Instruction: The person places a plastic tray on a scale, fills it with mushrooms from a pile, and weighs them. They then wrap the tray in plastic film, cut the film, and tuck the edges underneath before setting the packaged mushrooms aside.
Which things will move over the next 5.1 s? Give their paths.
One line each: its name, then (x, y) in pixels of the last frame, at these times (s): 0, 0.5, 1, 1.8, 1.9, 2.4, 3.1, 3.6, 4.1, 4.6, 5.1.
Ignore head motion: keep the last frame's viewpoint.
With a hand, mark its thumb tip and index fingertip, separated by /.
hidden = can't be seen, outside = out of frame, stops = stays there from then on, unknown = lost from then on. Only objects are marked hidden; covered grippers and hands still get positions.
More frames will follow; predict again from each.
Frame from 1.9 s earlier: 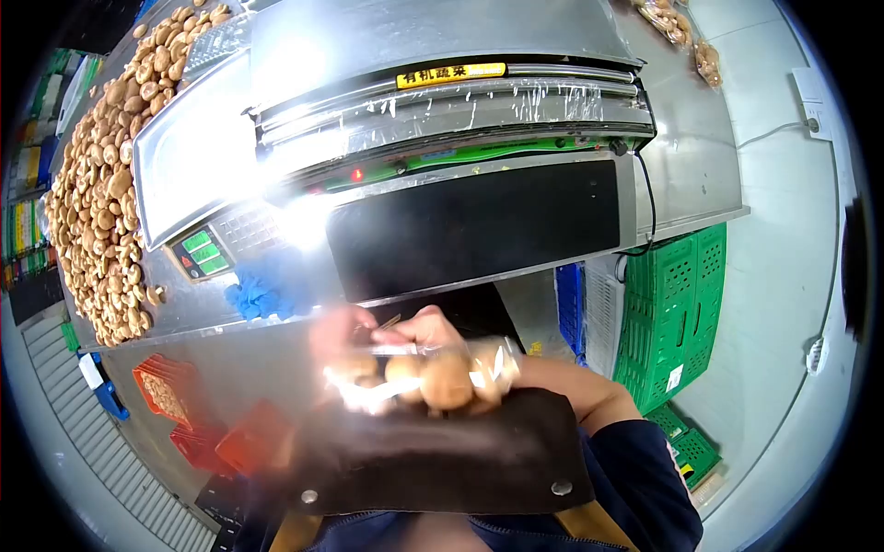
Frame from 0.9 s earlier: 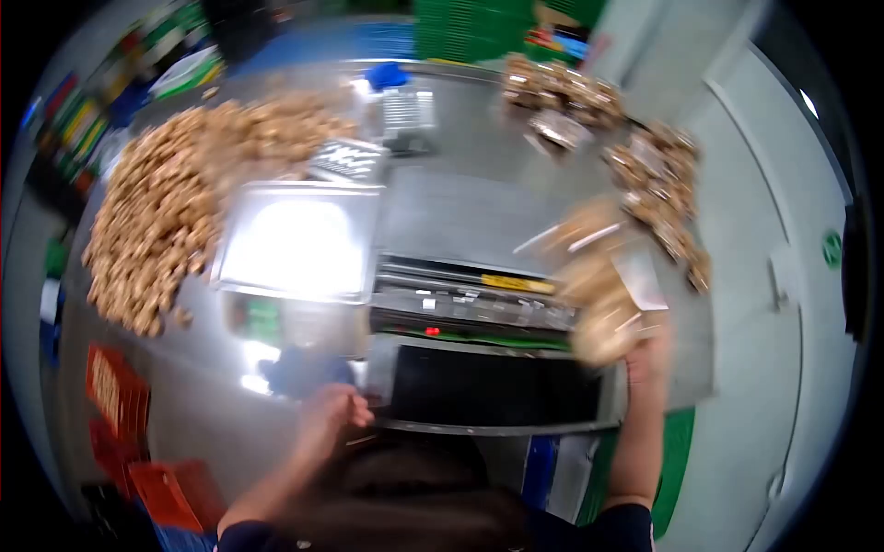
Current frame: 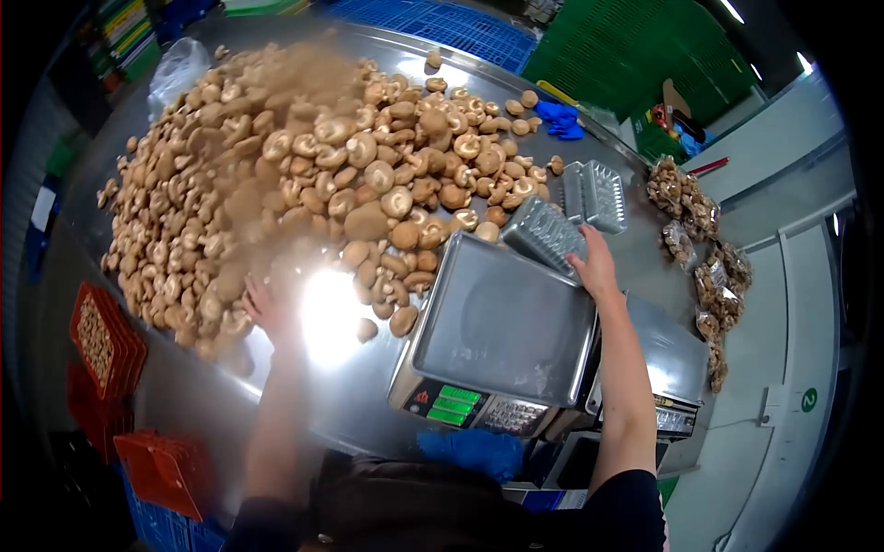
clear plastic mushroom tray: (547, 232) (542, 230) (337, 395) (305, 335) (302, 301) (291, 295) (481, 335) (497, 341) (497, 341) (497, 341) (504, 345)
brown mushroom: hidden hidden hidden hidden hidden hidden hidden (531, 273) (560, 323) (527, 349) (527, 349)
left hand: (305, 297)/(273, 271) (322, 320)/(277, 280) (293, 351)/(295, 355) (254, 326)/(258, 322) (258, 300)/(261, 294) (251, 307)/(245, 292) (429, 345)/(431, 328) (369, 373)/(375, 341) (390, 350)/(384, 332) (492, 357)/(492, 311) (502, 380)/(517, 309)
right hand: (570, 255)/(584, 227) (559, 259)/(580, 219) (376, 371)/(343, 367) (338, 335)/(338, 321) (339, 294)/(340, 282) (335, 302)/(335, 285) (530, 360)/(535, 345) (557, 315)/(568, 291) (549, 341)/(566, 308) (534, 384)/(570, 339) (509, 384)/(537, 330)

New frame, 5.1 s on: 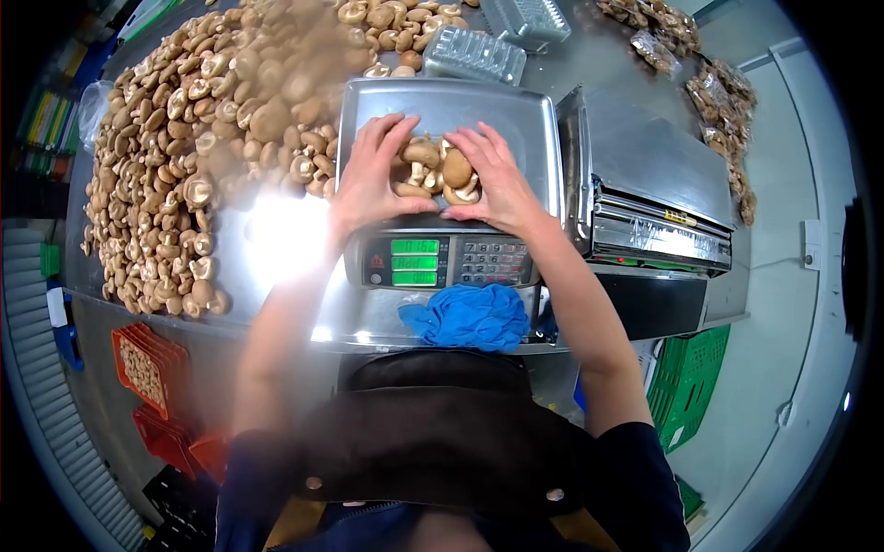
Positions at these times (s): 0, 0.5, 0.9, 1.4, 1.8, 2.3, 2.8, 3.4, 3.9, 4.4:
clear plastic mushroom tray: (431, 171) (436, 170) (476, 160) (686, 173) (706, 186) (706, 186) (724, 240) (662, 299) (590, 371) (671, 414)
brown mushroom: (457, 167) (457, 167) (501, 159) (701, 173) (714, 186) (714, 186) (731, 254) (670, 308) (599, 374) (687, 409)
sheet of clear plastic film: hidden hidden hidden (673, 240) (682, 240) (740, 232) (702, 234) (637, 297) (570, 375) (640, 422)
left hand: (432, 208)/(411, 118) (352, 174)/(336, 145) (392, 177)/(388, 147) (659, 167)/(650, 145) (646, 222)/(667, 202) (728, 195)/(716, 199) (706, 223)/(691, 211) (623, 271)/(611, 286) (565, 355)/(560, 365) (692, 388)/(689, 353)
right hand: (451, 214)/(451, 135) (511, 161)/(531, 145) (550, 171)/(548, 143) (716, 187)/(711, 167) (733, 252)/(733, 235) (786, 255)/(785, 245) (742, 247)/(741, 240) (694, 286)/(685, 297) (608, 349)/(602, 353) (636, 403)/(617, 399)

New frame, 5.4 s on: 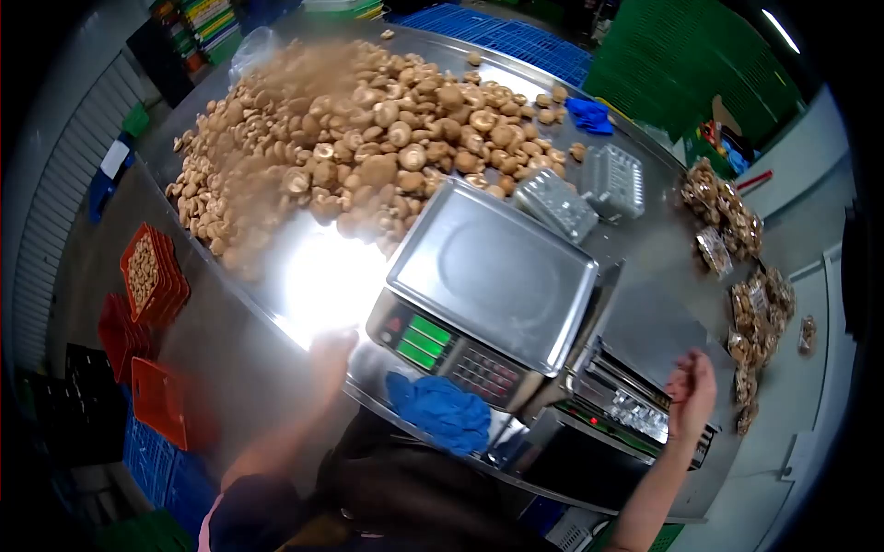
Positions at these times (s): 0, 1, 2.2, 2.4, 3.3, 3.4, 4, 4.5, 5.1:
clear plastic mushroom tray: (557, 204) (544, 199) (308, 306) (317, 272) (327, 228) (346, 227) (482, 274) (487, 270) (486, 269)
left hand: (353, 337)/(351, 321) (325, 196)/(300, 170) (278, 305)/(285, 310) (288, 269)/(291, 269) (293, 237)/(291, 220) (309, 239)/(307, 219) (421, 266)/(424, 235) (474, 258)/(486, 224) (492, 275)/(502, 241)
right hand: (704, 359)/(690, 349) (555, 224)/(573, 188) (330, 310)/(342, 308) (345, 281)/(349, 277) (365, 236)/(379, 219) (392, 242)/(406, 223) (524, 309)/(536, 296) (509, 292)/(550, 268) (520, 254)/(529, 246)

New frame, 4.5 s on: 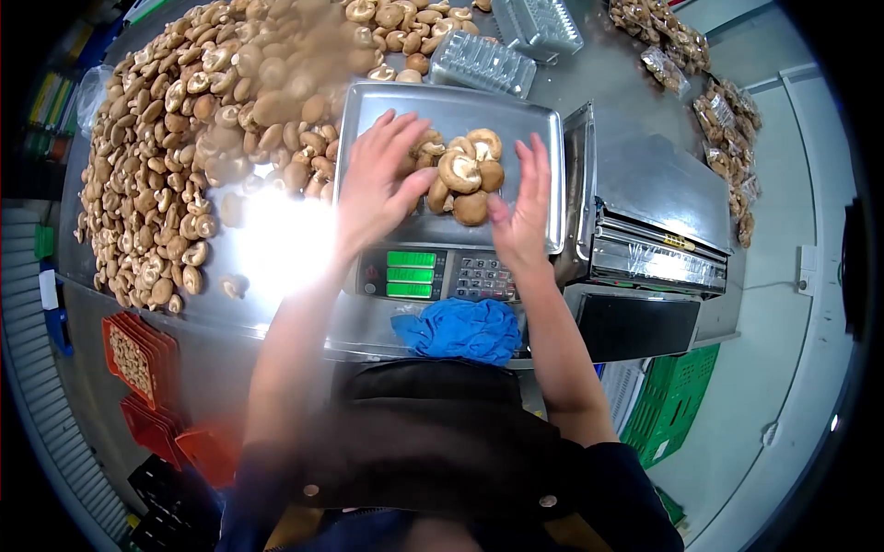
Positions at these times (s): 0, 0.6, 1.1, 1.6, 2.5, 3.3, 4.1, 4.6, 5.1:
clear plastic mushroom tray: (449, 177) (445, 172) (439, 176) (657, 200) (700, 209) (718, 264) (655, 326) (636, 335) (577, 393)
sheet of clear plastic film: hidden hidden hidden (676, 270) (694, 270) (719, 261) (653, 325) (638, 336) (577, 391)
left hand: (427, 171)/(423, 122) (455, 178)/(448, 133) (370, 206)/(372, 177) (610, 205)/(599, 176) (655, 262)/(666, 258) (707, 231)/(693, 235) (607, 308)/(596, 308) (581, 312)/(572, 341) (544, 383)/(536, 383)
right hand: (488, 194)/(522, 144) (478, 140)/(481, 124) (497, 194)/(499, 162) (682, 227)/(688, 199) (721, 275)/(719, 268) (739, 271)/(735, 258) (691, 318)/(678, 324) (689, 322)/(679, 344) (615, 367)/(612, 371)

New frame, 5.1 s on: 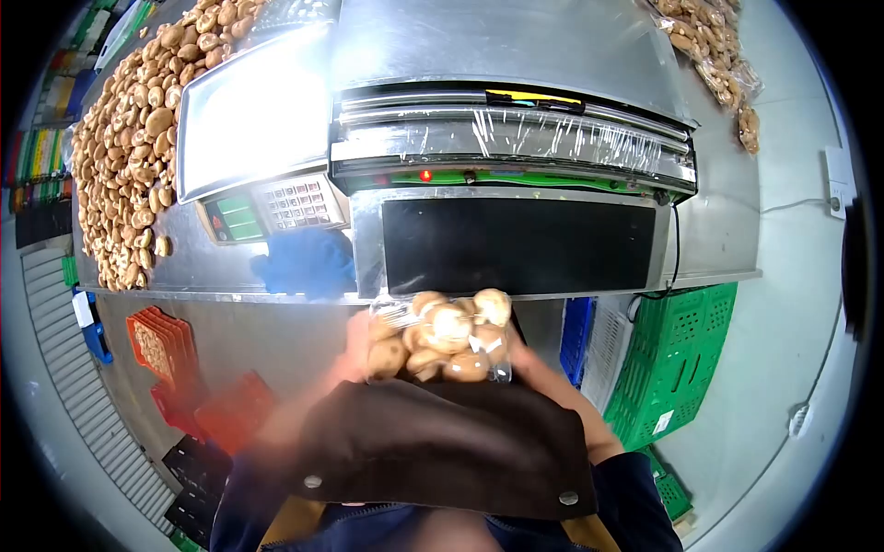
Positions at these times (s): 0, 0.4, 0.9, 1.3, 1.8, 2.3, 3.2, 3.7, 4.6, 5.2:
clear plastic mushroom tray: (439, 339) (451, 434) (405, 355) (315, 251) hidden hidden hidden hidden hidden hidden
clear plastic mushroom tray: hidden hidden (294, 15) (294, 15) (294, 15) (280, 20) (168, 238) (184, 185) (138, 179) (215, 142)
sheet of clear plastic film: (439, 337) (451, 428) (394, 356) (284, 250) hidden hidden hidden hidden hidden hidden
left hand: (395, 324)/(393, 323) (455, 402)/(469, 362) (381, 305)/(439, 311) (240, 247)/(257, 240) (170, 214)/(135, 222) (161, 174)/(134, 178) (144, 255)/(150, 257) (161, 191)/(163, 187) (125, 211)/(126, 201) (185, 176)/(178, 157)
right hand: (478, 306)/(471, 310) (416, 390)/(396, 372) (462, 324)/(427, 305) (344, 214)/(360, 209) (224, 39)/(237, 4) (278, 38)/outside (163, 232)/(174, 213) (187, 186)/(196, 175) (150, 173)/(153, 152) (254, 150)/(255, 122)

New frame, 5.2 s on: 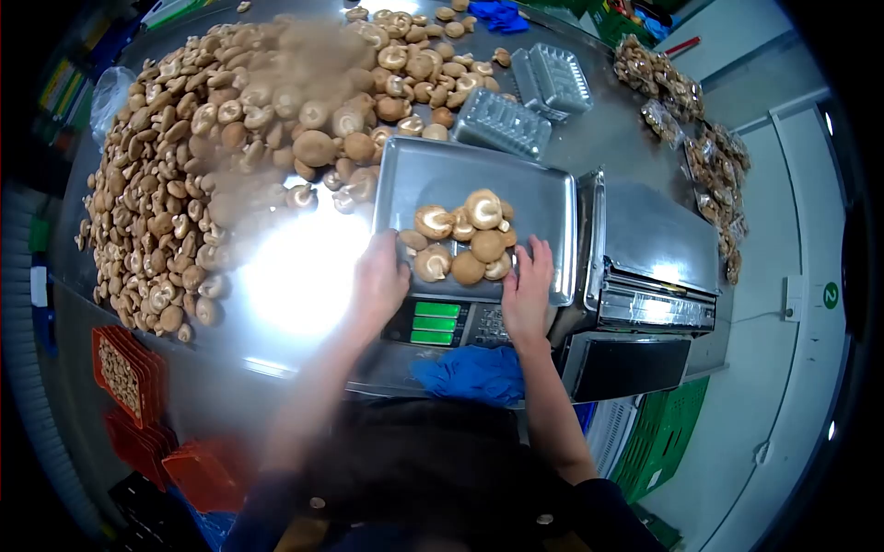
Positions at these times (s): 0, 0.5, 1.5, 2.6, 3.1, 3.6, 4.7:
clear plastic mushroom tray: (460, 243) (460, 256) (460, 256) (460, 256) (460, 256) (460, 256) (686, 258)
left hand: (400, 262)/(394, 233) (495, 220)/(501, 190) (425, 263)/(429, 251) (484, 295)/(488, 226) (479, 292)/(468, 219) (388, 271)/(384, 224) (658, 259)/(659, 226)
right hand: (512, 275)/(521, 249) (524, 220)/(524, 197) (477, 269)/(472, 249) (497, 243)/(497, 215) (537, 236)/(539, 206) (532, 271)/(541, 235) (705, 272)/(707, 245)

